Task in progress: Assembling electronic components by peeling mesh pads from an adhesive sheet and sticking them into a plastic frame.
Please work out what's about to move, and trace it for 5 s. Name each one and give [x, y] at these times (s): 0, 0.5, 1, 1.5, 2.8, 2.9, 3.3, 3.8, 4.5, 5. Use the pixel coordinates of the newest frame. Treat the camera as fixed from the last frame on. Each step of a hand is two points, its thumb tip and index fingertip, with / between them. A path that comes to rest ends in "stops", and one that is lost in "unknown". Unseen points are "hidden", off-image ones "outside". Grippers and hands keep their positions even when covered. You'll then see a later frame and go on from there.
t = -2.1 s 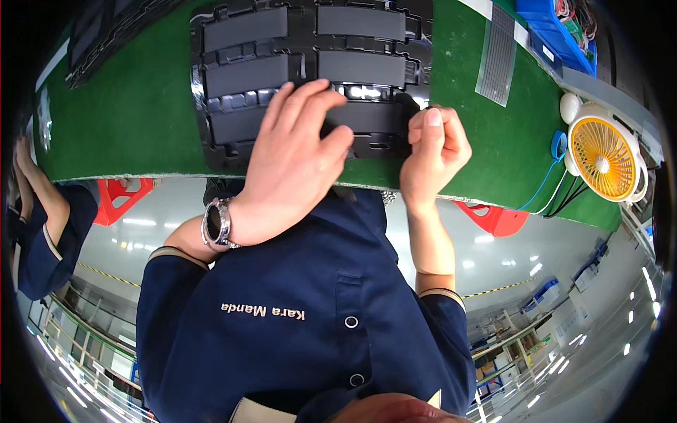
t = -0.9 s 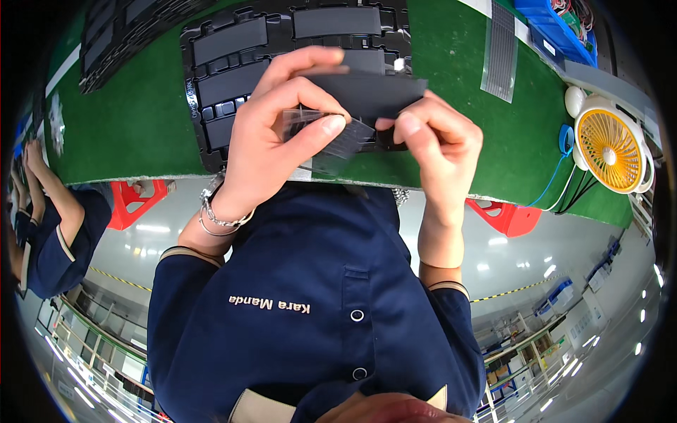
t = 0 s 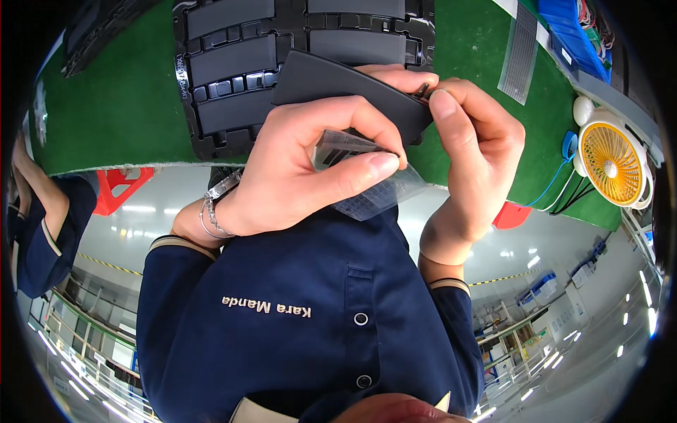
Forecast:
clear adhesive sheet of mesh pads: [372, 185] [371, 187] [368, 190] [370, 189] [302, 122] [327, 122] [338, 140] [342, 142] [347, 84] [358, 79]
dark gray rectangular panel: [349, 85] [350, 89] [347, 92] [348, 92] [359, 102] [366, 104] stops
small flat metal tool: hidden hidden hidden hidden [423, 123] [423, 125] [419, 135] [428, 143] hidden hidden
left hand: [380, 166]/[385, 163] [377, 165]/[382, 163] [380, 167]/[384, 162] [382, 167]/[386, 162] [304, 92]/[314, 81] [326, 94]/[331, 84] [356, 113]/[360, 111] [363, 111]/[367, 109] [336, 74]/[336, 70] [332, 71]/[332, 64]
right hand: [435, 95]/[425, 98] [430, 94]/[421, 100] [425, 96]/[418, 98] [424, 95]/[418, 97] [397, 106]/[410, 97] [403, 118]/[417, 112] [380, 112]/[385, 112] [384, 113]/[391, 114] [413, 94]/[421, 108] [421, 63]/[418, 79]

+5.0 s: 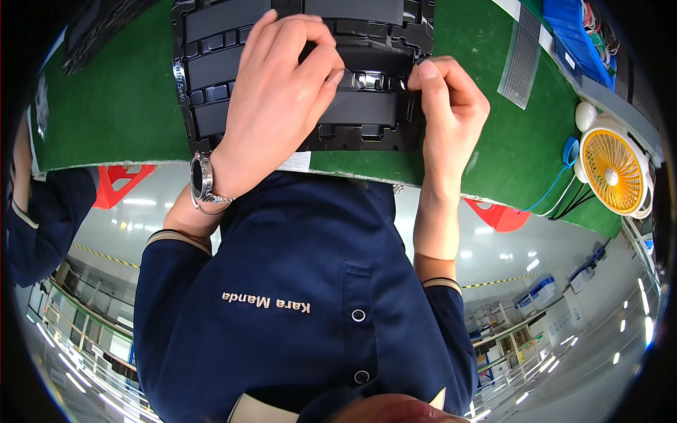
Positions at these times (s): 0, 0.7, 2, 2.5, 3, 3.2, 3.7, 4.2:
clear adhesive sheet of mesh pads: [354, 79] [364, 164] [361, 187] [362, 187] [355, 176] [353, 170] [294, 114] [326, 128]
dark gray rectangular panel: [365, 55] [347, 68] [343, 93] [345, 93] [334, 92] [335, 84] [353, 57] [351, 54]
small flat metal tool: hidden hidden hidden hidden [445, 103] [432, 116] [428, 71] hidden
left hand: [328, 71]/[329, 65] [369, 120]/[382, 130] [370, 165]/[379, 165] [372, 165]/[380, 164] [364, 160]/[367, 155] [355, 141]/[365, 146] [270, 80]/[289, 68] [335, 99]/[338, 90]
right hand: [419, 65]/[416, 80] [416, 99]/[417, 107] [422, 93]/[415, 92] [418, 93]/[415, 92] [409, 87]/[419, 93] [391, 112]/[403, 89] [395, 56]/[406, 46] [366, 99]/[373, 103]

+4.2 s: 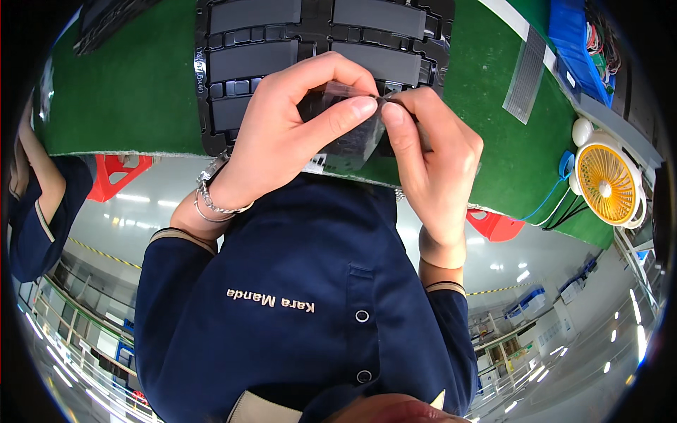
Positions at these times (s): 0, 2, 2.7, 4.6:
clear adhesive sheet of mesh pads: [349, 132] [356, 123] hidden [385, 94]
dark gray rectangular panel: [379, 16] [379, 16] [379, 16] [419, 74]
left hand: [360, 105]/[362, 96] [369, 116]/[374, 103] unknown
right hand: [389, 108]/[395, 112] [391, 114]/[397, 116] [390, 116]/[395, 119] [443, 99]/[444, 106]

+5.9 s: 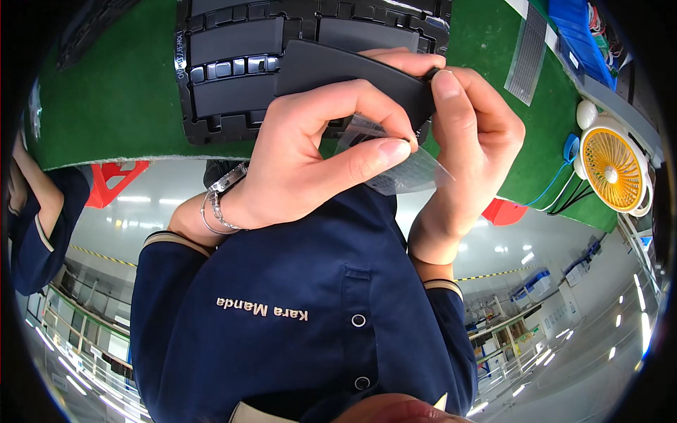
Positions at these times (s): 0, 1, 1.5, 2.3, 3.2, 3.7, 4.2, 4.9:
black plastic tray: [305, 34] [305, 34] [305, 34] [305, 34] [244, 27] hidden hidden hidden
clear adhesive sheet of mesh pads: [397, 164] [398, 168] [385, 154] [217, 90] [152, 91] hidden hidden hidden
dark gray rectangular panel: [367, 36] [367, 36] [367, 36] [367, 36] [353, 8] hidden hidden hidden
dark gray rectangular panel: [354, 72] [353, 73] [354, 70] outside outside hidden hidden hidden
left hand: [391, 148]/[394, 142] [390, 153]/[393, 144] [378, 128]/[382, 128] [204, 71]/[201, 64] [128, 46]/[136, 41] unknown
right hand: [431, 77]/[422, 86] [433, 77]/[426, 83] [434, 77]/[445, 69] outside outside outside unknown

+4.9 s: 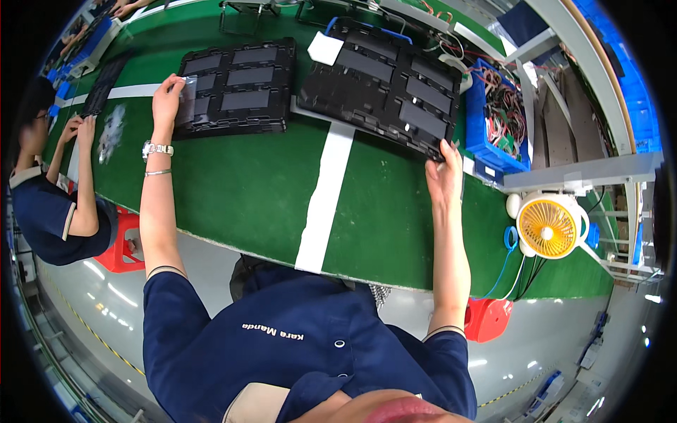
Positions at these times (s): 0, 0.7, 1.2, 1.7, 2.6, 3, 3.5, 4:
black plastic tray with white label: [386, 88] [364, 208] [373, 205] [352, 215] [362, 206] stops
clear adhesive sheet of mesh pads: [186, 99] [293, 202] [305, 290] [288, 218] [335, 230] [341, 234] [340, 234] [340, 241]
dark gray rectangular panel: [422, 118] [412, 214] [335, 182] [332, 172] [336, 180] stops
left hand: [182, 81]/[183, 79] [309, 184]/[305, 186] [315, 281]/[317, 284] [290, 195]/[290, 195] [344, 212]/[345, 211] [349, 222]/[351, 219] stops
right hand: [445, 141]/[443, 139] [435, 210]/[432, 205] [385, 121]/[386, 117] [372, 154]/[380, 155] [356, 226]/[363, 226] [360, 225]/[367, 225] stops

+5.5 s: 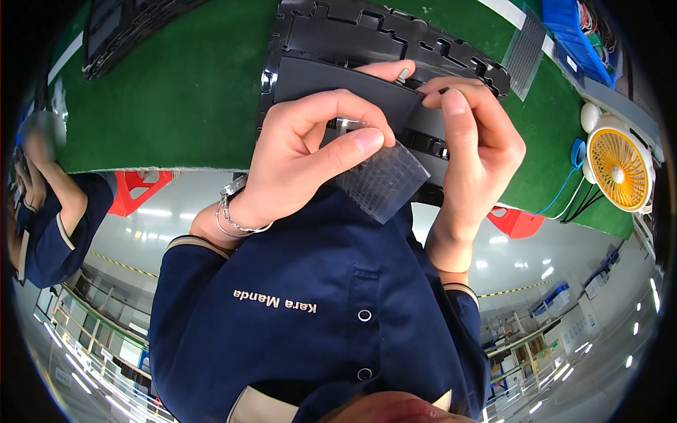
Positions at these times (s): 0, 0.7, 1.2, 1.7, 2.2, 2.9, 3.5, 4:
clear adhesive sheet of mesh pads: [381, 174] [390, 177] [392, 176] [392, 179] [376, 166] [329, 127] [336, 165] [340, 156]
dark gray rectangular panel: [347, 82] [345, 91] [345, 94] [345, 96] [329, 85] [332, 39] stops
left hand: [373, 139]/[379, 143] [377, 150]/[386, 151] [379, 155]/[384, 152] [379, 158]/[383, 156] [367, 141]/[374, 133] [306, 94]/[319, 82] [347, 128]/[353, 122] [355, 129]/[356, 117]
right hand: [445, 95]/[438, 96] [420, 90]/[415, 93] [417, 93]/[414, 93] [417, 94]/[415, 94] [386, 116]/[395, 95] [359, 144]/[373, 132] [373, 129]/[383, 126] [374, 130]/[384, 127]

